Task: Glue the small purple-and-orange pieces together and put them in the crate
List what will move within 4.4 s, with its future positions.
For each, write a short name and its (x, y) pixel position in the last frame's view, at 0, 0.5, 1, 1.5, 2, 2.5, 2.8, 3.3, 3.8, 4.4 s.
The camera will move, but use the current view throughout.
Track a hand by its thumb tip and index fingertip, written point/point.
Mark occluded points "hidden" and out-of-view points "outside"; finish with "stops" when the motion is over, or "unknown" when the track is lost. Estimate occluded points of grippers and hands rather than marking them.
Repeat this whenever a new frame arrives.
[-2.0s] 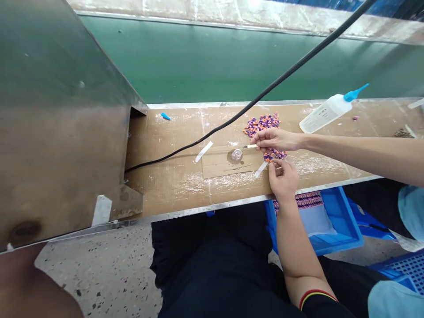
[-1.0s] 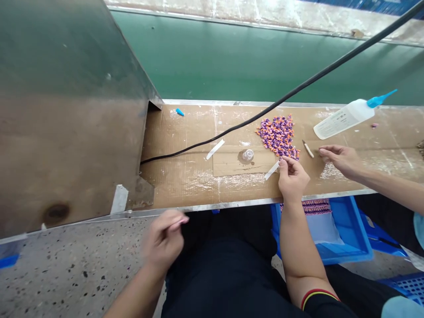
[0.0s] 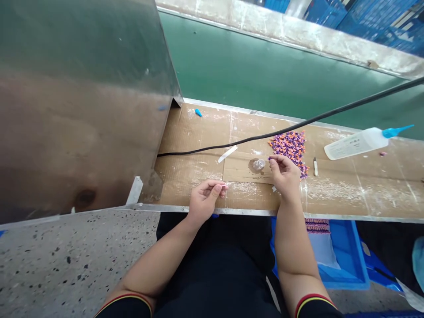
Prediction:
small purple-and-orange piece: (270, 158) (267, 160) (265, 162) (280, 166) (284, 168) (237, 198) (235, 197) (236, 196) (237, 197) (240, 201)
small pink piece: (225, 185) (224, 188) (221, 185) (219, 185) (218, 183) (228, 190) (231, 195) (233, 195) (235, 196) (238, 200)
left hand: (221, 186)/(224, 187) (222, 186)/(225, 188) (218, 182)/(220, 185) (216, 181)/(217, 185) (217, 180)/(217, 185) (228, 188)/(228, 191) (229, 194)/(229, 196) (231, 196)/(232, 197) (233, 199)/(235, 198) (228, 208)/(238, 202)
right hand: (270, 161)/(267, 160) (270, 162)/(264, 161) (270, 164)/(264, 161) (281, 169)/(277, 166) (285, 171)/(282, 168) (239, 200)/(238, 197) (237, 201)/(236, 197) (236, 200)/(237, 196) (237, 201)/(237, 198) (241, 205)/(241, 203)

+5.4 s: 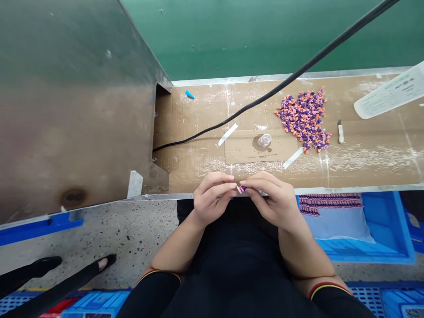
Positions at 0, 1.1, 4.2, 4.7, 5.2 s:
small purple-and-orange piece: (242, 188) (243, 200) hidden hidden hidden
small pink piece: (239, 189) (240, 203) hidden hidden hidden
small purple-and-orange piece: hidden hidden hidden (306, 146) (291, 137)
left hand: (236, 191)/(235, 186) (245, 200)/(240, 199) unknown
right hand: (248, 187)/(239, 188) (245, 196)/(240, 201) (306, 148)/(306, 150) (306, 148)/(308, 153) (292, 140)/(288, 139)

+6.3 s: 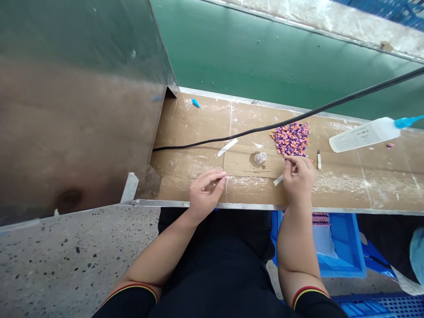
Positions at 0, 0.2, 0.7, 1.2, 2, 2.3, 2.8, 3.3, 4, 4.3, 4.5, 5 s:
small purple-and-orange piece: (286, 157) (286, 163) (286, 165) (252, 184) (243, 185) (245, 184) (239, 183) (238, 182) (241, 181) (243, 179) (246, 180) (247, 184)
small pink piece: (225, 178) (225, 178) (227, 178) (238, 181) (239, 177) (236, 178) (237, 181) (236, 180) (238, 180) (241, 179) (243, 180) (245, 183)
left hand: (225, 178)/(227, 176) (224, 179)/(228, 177) (227, 179)/(227, 173) (239, 180)/(240, 178) (239, 180)/(238, 177) (237, 181)/(234, 178) (235, 183)/(233, 179) (236, 183)/(233, 180) (238, 184)/(236, 181) (241, 183)/(239, 180) (239, 185)/(243, 180) (230, 194)/(244, 184)
right hand: (286, 162)/(282, 159) (287, 166)/(283, 163) (289, 166)/(284, 164) (256, 187)/(253, 185) (247, 188)/(244, 186) (247, 188)/(244, 184) (240, 186)/(239, 183) (240, 186)/(239, 182) (241, 184)/(240, 182) (243, 183)/(241, 182) (247, 184)/(244, 182) (247, 187)/(245, 186)

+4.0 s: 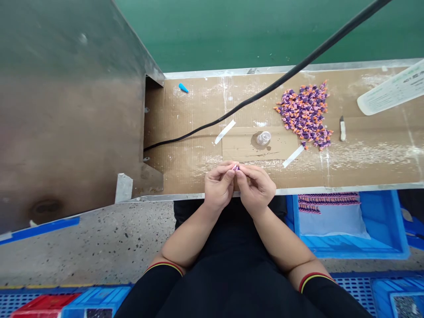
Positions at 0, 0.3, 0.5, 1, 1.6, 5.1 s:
left hand: (234, 172)/(233, 168) (237, 171)/(236, 167) (235, 173)/(239, 167) (225, 184)/(239, 172) (224, 186)/(239, 171) unknown
right hand: (238, 171)/(236, 169) (240, 170)/(237, 169) (244, 170)/(241, 169) (244, 174)/(241, 174) (243, 173)/(242, 173) (321, 200)/(310, 210)

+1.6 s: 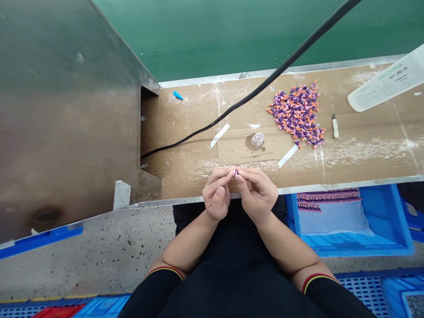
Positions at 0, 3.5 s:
right hand: (237, 175)/(235, 175) (321, 199)/(310, 209)

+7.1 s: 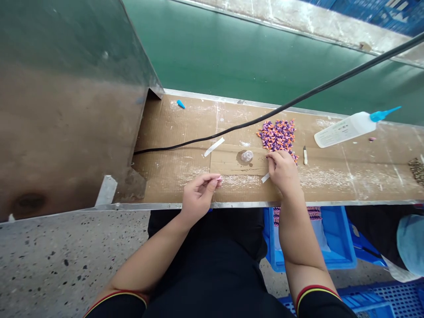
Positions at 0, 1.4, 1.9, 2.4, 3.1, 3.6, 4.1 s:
small purple-and-orange piece: (267, 155) (230, 176) (237, 175) (236, 175) (229, 177) (226, 176) (225, 175)
right hand: (269, 157)/(263, 159) (232, 178)/(231, 175) (236, 175)/(232, 175) (236, 174)/(231, 174) (231, 179)/(227, 176) (226, 180)/(225, 177) (227, 180)/(224, 177)

